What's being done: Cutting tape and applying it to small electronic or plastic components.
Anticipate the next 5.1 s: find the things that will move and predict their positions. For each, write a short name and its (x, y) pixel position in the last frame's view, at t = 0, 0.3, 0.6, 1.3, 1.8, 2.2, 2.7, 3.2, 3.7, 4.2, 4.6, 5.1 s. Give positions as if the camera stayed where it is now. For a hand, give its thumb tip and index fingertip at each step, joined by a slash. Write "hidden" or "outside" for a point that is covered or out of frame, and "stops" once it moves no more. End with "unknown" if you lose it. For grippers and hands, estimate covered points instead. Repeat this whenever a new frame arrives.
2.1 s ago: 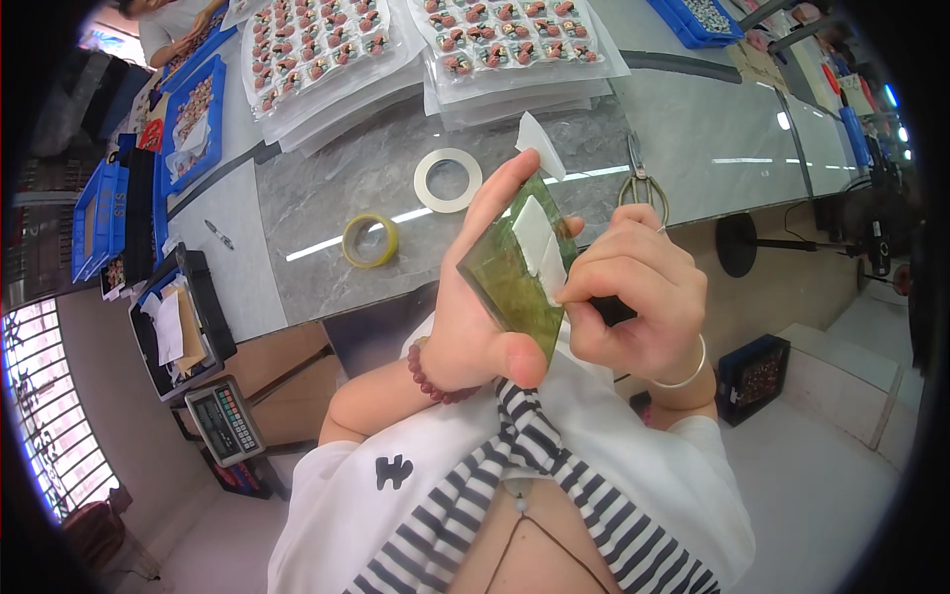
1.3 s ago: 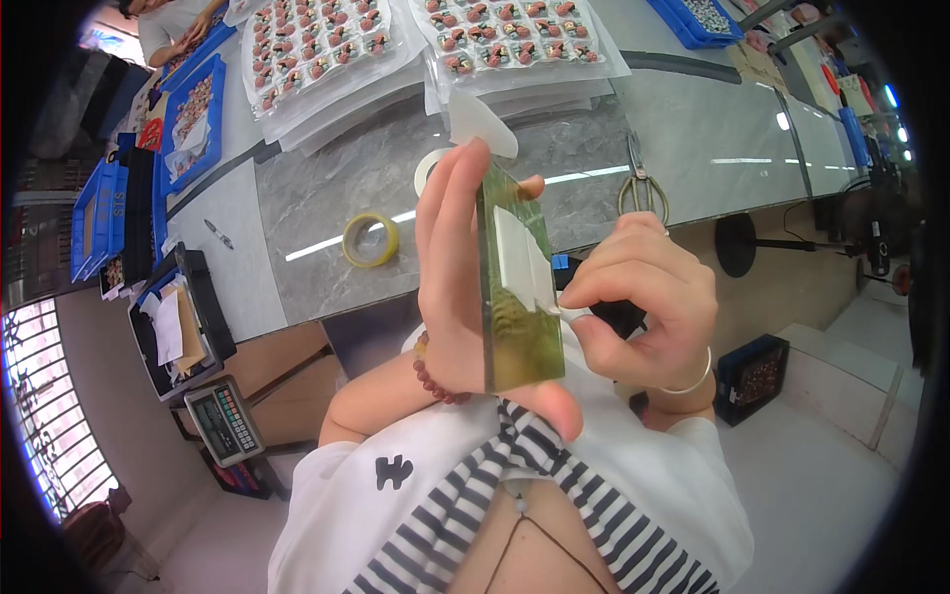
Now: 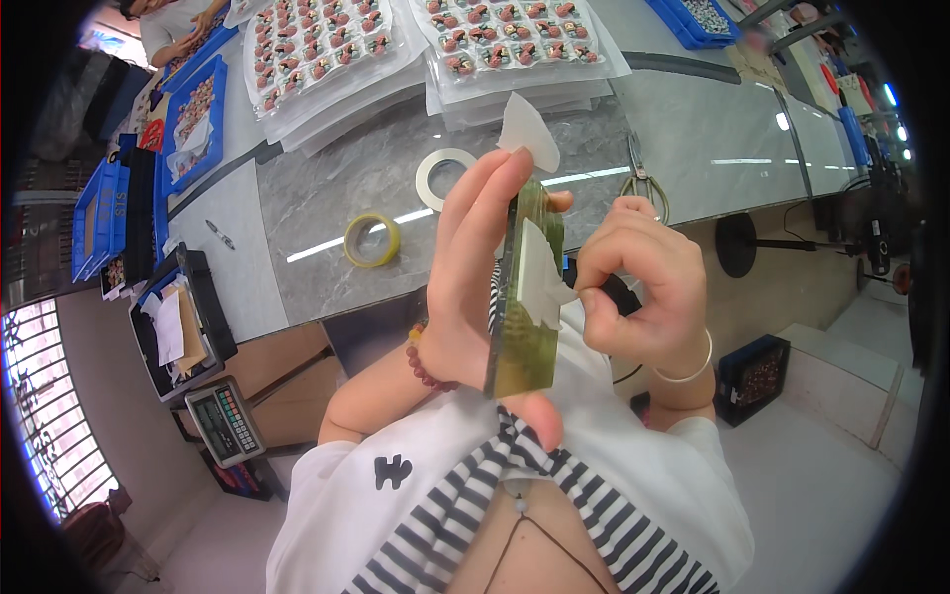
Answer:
green translucent plate: (527, 290) (481, 272) (507, 295) (520, 282) (509, 255) (502, 235) (492, 230) (275, 226) (265, 342) (268, 410) (281, 417) (329, 324)
white tape roll: (445, 180) (445, 180) (445, 180) (445, 180) (445, 180) (445, 180) (445, 180) (445, 180) (445, 180) (369, 236) (504, 154) (539, 204)
white tape backing paper: (528, 132) (548, 133) (617, 202) (615, 206) (603, 184) (579, 158) (565, 153) (314, 128) (271, 263) (260, 345) (274, 355) (355, 251)
white tape backing paper: (555, 290) (607, 197) (624, 155) (607, 184) (596, 168) (566, 145) (551, 141) hidden hidden hidden hidden hidden
left hand: (553, 440)/(519, 164) (425, 393)/(519, 164) (344, 347)/(579, 204) (405, 369)/(590, 207) (334, 296)/(534, 175) (356, 267)/(547, 160) (364, 258)/(531, 152) (190, 299)/(281, 142) unknown
right hand: (592, 294)/(598, 285) (631, 230)/(639, 219) (649, 191)/(656, 181) (613, 222)/(627, 214) (622, 206)/(627, 192) (532, 356)/(514, 303) (592, 348)/(619, 280) (571, 179)/(583, 158) (477, 221)/(465, 196) (395, 266)/(393, 256) (494, 210)/(504, 190) (579, 182)/(582, 166)

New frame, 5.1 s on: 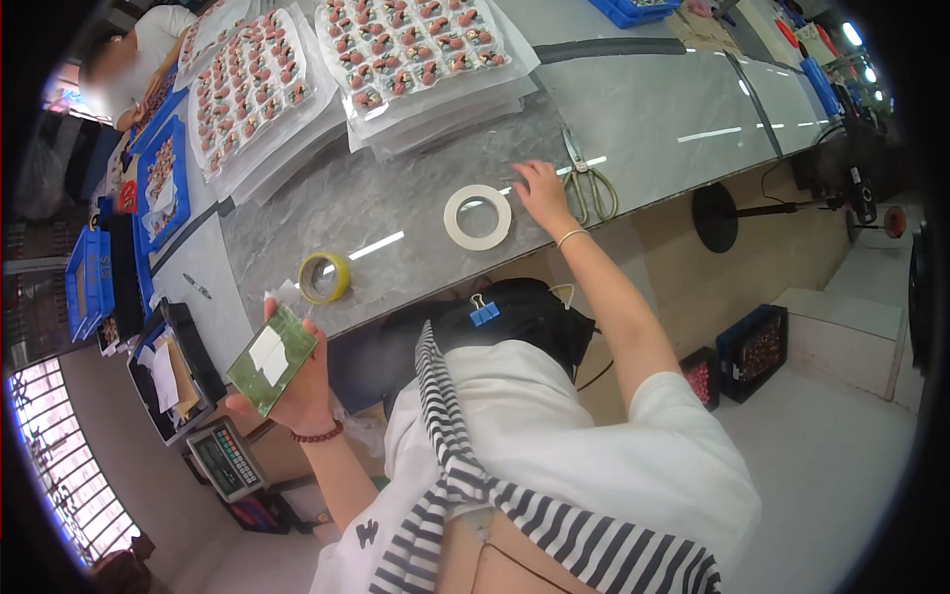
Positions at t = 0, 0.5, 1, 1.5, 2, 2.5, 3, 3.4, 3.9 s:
green translucent plate: (272, 359) (319, 340) (337, 326) (360, 323) (360, 322) (342, 329) (287, 358) (271, 444) (310, 516)
metal scissors: (583, 177) (583, 177) (583, 177) (583, 177) (583, 177) (578, 174) (583, 180) (345, 270) (165, 395)
clear plastic piece: hidden (503, 140) (440, 207) (396, 301) (386, 303) (343, 330) (286, 352) (267, 440) (306, 515)
white tape backing paper: (285, 294) (341, 273) (337, 239) (357, 228) (377, 226) (385, 246) (296, 291) (253, 399) (285, 485)
left hand: (233, 406)/(263, 308) (258, 386)/(328, 280) (290, 398)/(346, 246) (344, 389)/(373, 237) (313, 389)/(390, 238) (265, 382)/(354, 251) (239, 402)/(293, 299) (258, 484)/(259, 404) (315, 553)/(291, 497)
right hand: (516, 186)/(517, 170) (511, 150)/(517, 141) (452, 222)/(443, 170) (413, 328)/(397, 267) (414, 356)/(380, 265) (575, 193)/(595, 186) (580, 189)/(587, 203) (376, 290)/(369, 272) (172, 383)/(170, 363)

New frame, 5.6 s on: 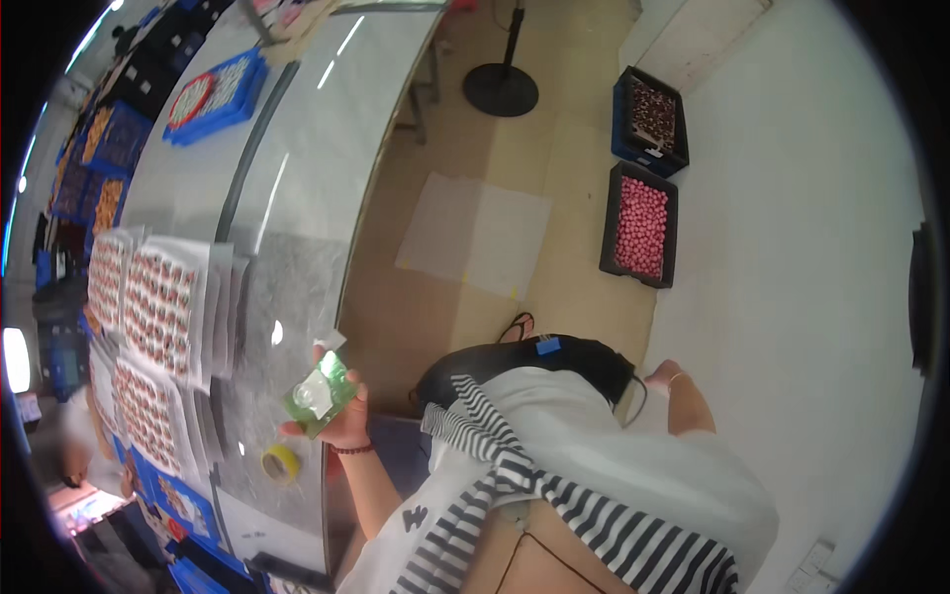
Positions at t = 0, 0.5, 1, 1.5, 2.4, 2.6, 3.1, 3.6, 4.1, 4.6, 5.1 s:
green translucent plate: (321, 394) (474, 160) (640, 9) outside outside outside outside outside outside outside outside
white tape roll: hidden (702, 221) (695, 119) (683, 63) outside outside outside outside outside outside outside
clear plastic piece: (315, 392) (464, 167) (644, 1) outside outside outside outside outside outside outside outside
white tape backing paper: (331, 340) (509, 126) outside outside outside outside outside outside outside outside outside
left hand: (287, 432)/(315, 353) (453, 150)/(488, 130) outside/(648, 3) outside outside outside outside outside outside outside outside
right hand: (651, 376)/(662, 372) (694, 235)/(700, 241) (720, 202)/(723, 211) (682, 66)/(680, 71) outside outside outside outside outside outside outside

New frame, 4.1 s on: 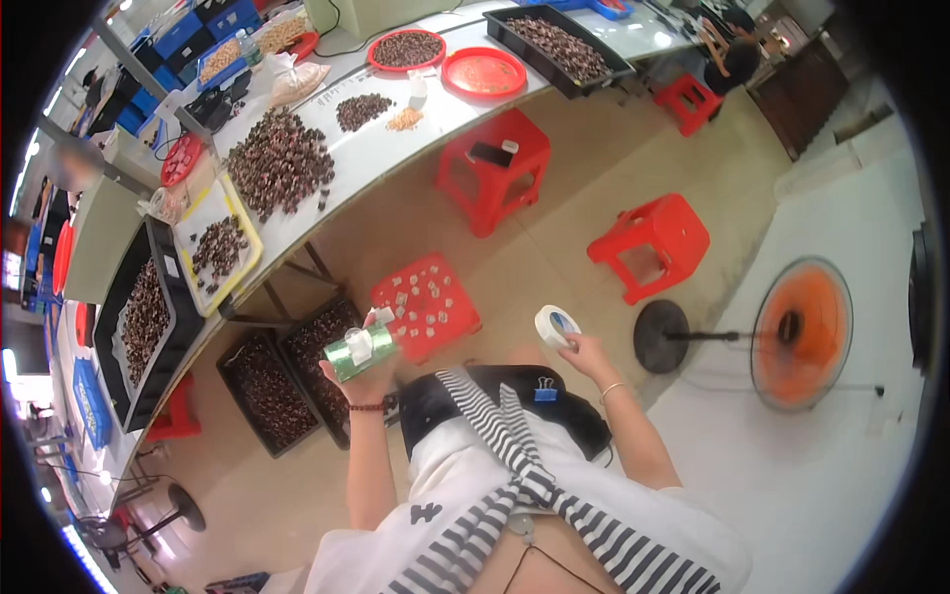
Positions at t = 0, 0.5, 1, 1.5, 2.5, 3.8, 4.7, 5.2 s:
green translucent plate: (361, 350) (411, 236) (355, 186) (368, 67) (352, 166) (362, 139) stops
white tape roll: (558, 328) (515, 95) (450, 25) stops
clear plastic piece: (359, 346) (409, 236) (351, 192) (369, 65) (354, 167) hidden (360, 117) (360, 117)
white tape backing paper: (383, 315) (419, 202) (355, 162) (372, 33) (450, 54) (450, 33) stops
white tape backing paper: hidden hidden hidden (370, 36) (447, 55) (441, 37) stops
white glue bottle: (417, 95) (417, 95) (417, 95) (417, 95) (417, 95) (410, 78) (414, 36) (412, 34)
left hand: (321, 365)/(355, 327) (381, 266)/(403, 230) (333, 217)/(347, 183) (330, 76)/(387, 68) (325, 178)/(347, 168) (380, 98)/(362, 83) (430, 35)/(418, 26) (428, 34)/(429, 20)
right hand: (563, 352)/(569, 340) (534, 102)/(528, 94) (460, 40)/(460, 36) (396, 55)/(388, 57) (461, 60)/(461, 56) (414, 80)/(415, 73) outside outside/(430, 2)

